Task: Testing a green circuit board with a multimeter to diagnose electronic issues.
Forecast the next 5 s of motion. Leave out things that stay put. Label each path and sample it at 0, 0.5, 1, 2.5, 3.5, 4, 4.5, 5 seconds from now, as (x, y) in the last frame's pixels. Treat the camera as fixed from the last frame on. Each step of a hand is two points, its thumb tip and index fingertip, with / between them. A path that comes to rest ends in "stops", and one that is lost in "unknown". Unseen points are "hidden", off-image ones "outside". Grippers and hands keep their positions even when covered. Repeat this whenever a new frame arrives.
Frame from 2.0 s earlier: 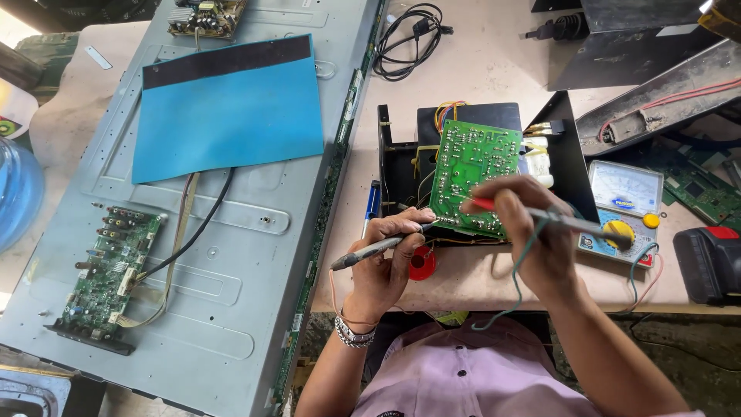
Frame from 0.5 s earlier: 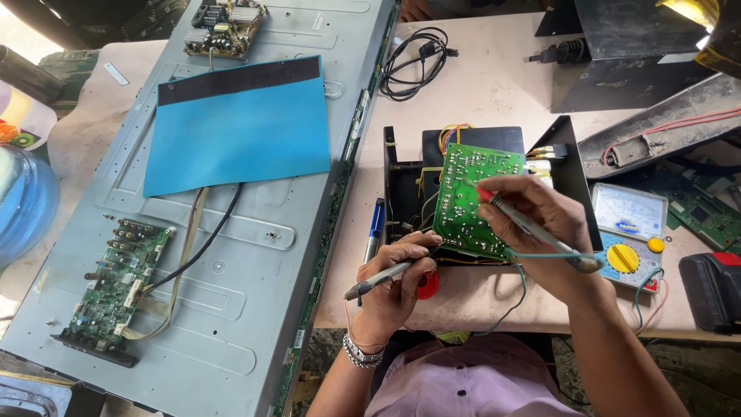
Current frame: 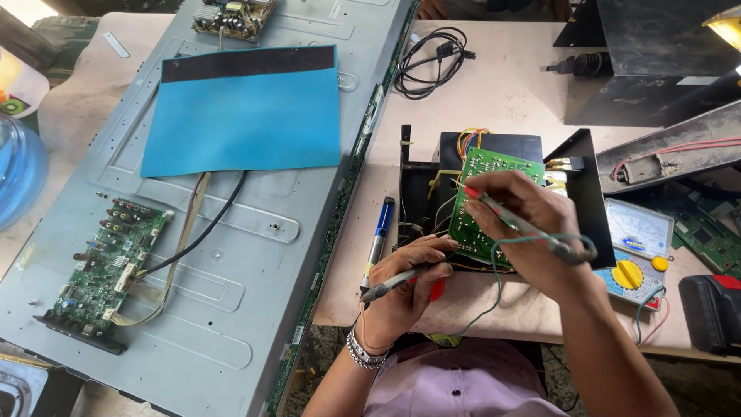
grey test probe with black tip and orange lead: (401, 279) (401, 277) (402, 278) (402, 277) (400, 277) (415, 283) (430, 292) (435, 292)
grey test probe with red tip and green lead: (519, 222) (555, 239) (560, 239) (562, 236) (562, 238) (542, 287) (568, 301) (576, 298)
left hand: (452, 261)/(444, 258) (456, 262)/(444, 257) (457, 262)/(447, 257) (444, 265)/(435, 257) (440, 263)/(431, 257) (442, 276)/(428, 264) (455, 283)/(442, 274) (467, 285)/(459, 269)
right hand: (466, 202)/(463, 184) (489, 213)/(487, 214) (492, 216)/(489, 214) (508, 218)/(505, 222) (510, 214)/(512, 217) (492, 260)/(491, 256) (511, 276)/(513, 261) (518, 267)/(515, 256)

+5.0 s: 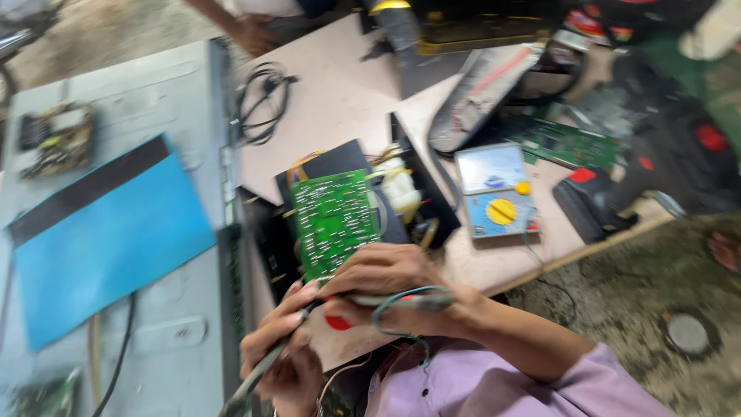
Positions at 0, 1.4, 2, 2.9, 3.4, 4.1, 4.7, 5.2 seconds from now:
grey test probe with black tip and orange lead: (269, 361) (286, 208) (296, 199) (303, 204) (301, 207) (318, 245) (305, 251) (307, 252)
grey test probe with red tip and green lead: (391, 301) (433, 227) (440, 217) (435, 182) (441, 178) (432, 256) (418, 281) (418, 281)
left hand: (298, 338)/(294, 321) (327, 204)/(323, 201) (336, 188)/(331, 190) (341, 190)/(338, 194) (339, 191)/(338, 191) (363, 282)/(294, 215) (362, 294)/(300, 222) (361, 292)/(301, 220)
right hand: (328, 302)/(322, 292) (384, 218)/(379, 212) (386, 204)/(381, 195) (384, 185)/(378, 182) (386, 185)/(379, 177) (382, 237)/(394, 216) (371, 251)/(395, 238) (373, 248)/(396, 238)

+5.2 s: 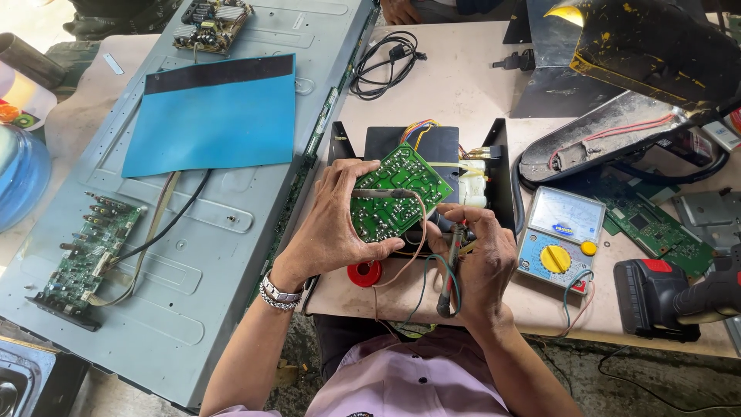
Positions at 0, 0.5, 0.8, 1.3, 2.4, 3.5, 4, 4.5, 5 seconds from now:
grey test probe with black tip and orange lead: (373, 193) (371, 230) (342, 228) (368, 193) (363, 201) (367, 204) stops
grey test probe with red tip and green lead: (453, 266) (542, 204) (535, 194) (509, 216) (499, 186) (500, 184) (501, 184) (539, 201) (505, 193)
left hand: (400, 249)/(381, 166) (394, 230)/(390, 186) (378, 207)/(395, 190) (405, 195)/(404, 183) (404, 201)/(404, 193) (414, 210)/(414, 204) (413, 210)/(413, 202) (410, 208)/(411, 201) (405, 209)/(406, 203)
right hand: (427, 220)/(453, 220) (471, 189)/(460, 191) (470, 183)/(468, 183) (447, 200)/(450, 192) (440, 183)/(443, 176) (441, 178)/(445, 170) (442, 180)/(445, 173) (487, 171)/(485, 172) (448, 185)/(450, 181)

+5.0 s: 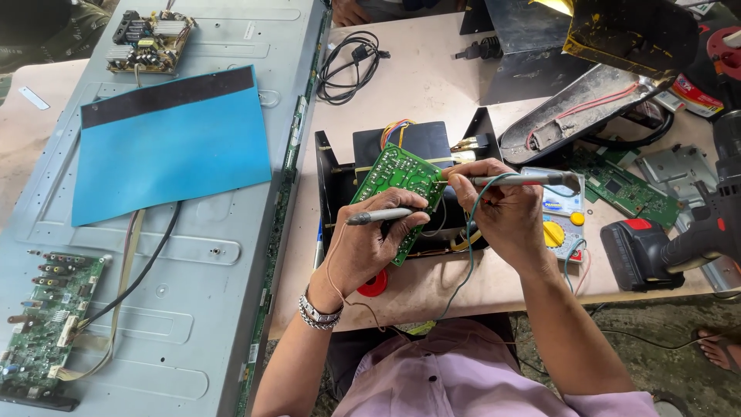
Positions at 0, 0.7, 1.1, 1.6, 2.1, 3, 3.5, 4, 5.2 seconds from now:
grey test probe with black tip and orange lead: (384, 215) (382, 215) (384, 214) (390, 188) (334, 205) (316, 246) stops
left hand: (426, 213)/(424, 206) (431, 214)/(428, 207) (433, 214)/(430, 207) (433, 202)/(433, 197) (385, 207)/(386, 197) (357, 235)/(359, 225) (365, 232)/(365, 226) stops
right hand: (457, 181)/(457, 177) (456, 182)/(456, 180) (456, 179)/(454, 173) (455, 180)/(454, 176) (455, 181)/(454, 177) (456, 191)/(450, 189) (452, 197)/(451, 196) (452, 197)/(449, 195) (457, 201)/(452, 191)

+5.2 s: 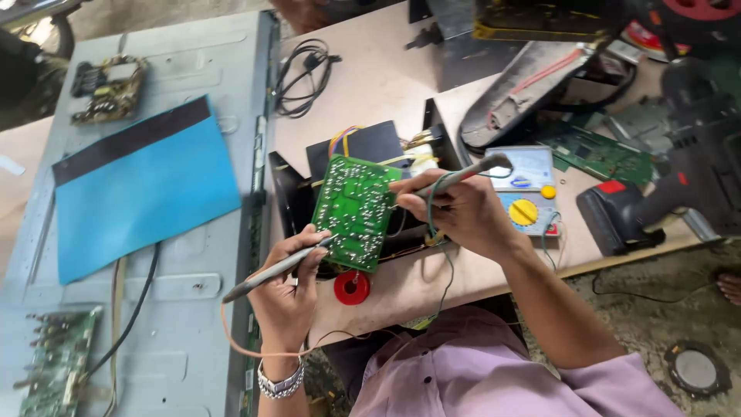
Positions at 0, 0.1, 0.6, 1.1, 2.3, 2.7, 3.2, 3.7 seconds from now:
grey test probe with black tip and orange lead: (274, 271) (274, 270) (276, 273) (275, 272) (326, 179) (340, 179) (346, 180) (346, 179)
grey test probe with red tip and green lead: (457, 177) (457, 177) (457, 178) (456, 178) (461, 162) stops
left hand: (319, 250)/(319, 239) (319, 251)/(317, 240) (319, 250)/(318, 239) (319, 250)/(319, 240) (370, 181)/(364, 171) (381, 177)/(376, 175) stops
right hand: (401, 203)/(397, 193) (403, 203)/(396, 196) (403, 200)/(397, 197) (404, 201)/(396, 190) (403, 175)/(402, 175) stops

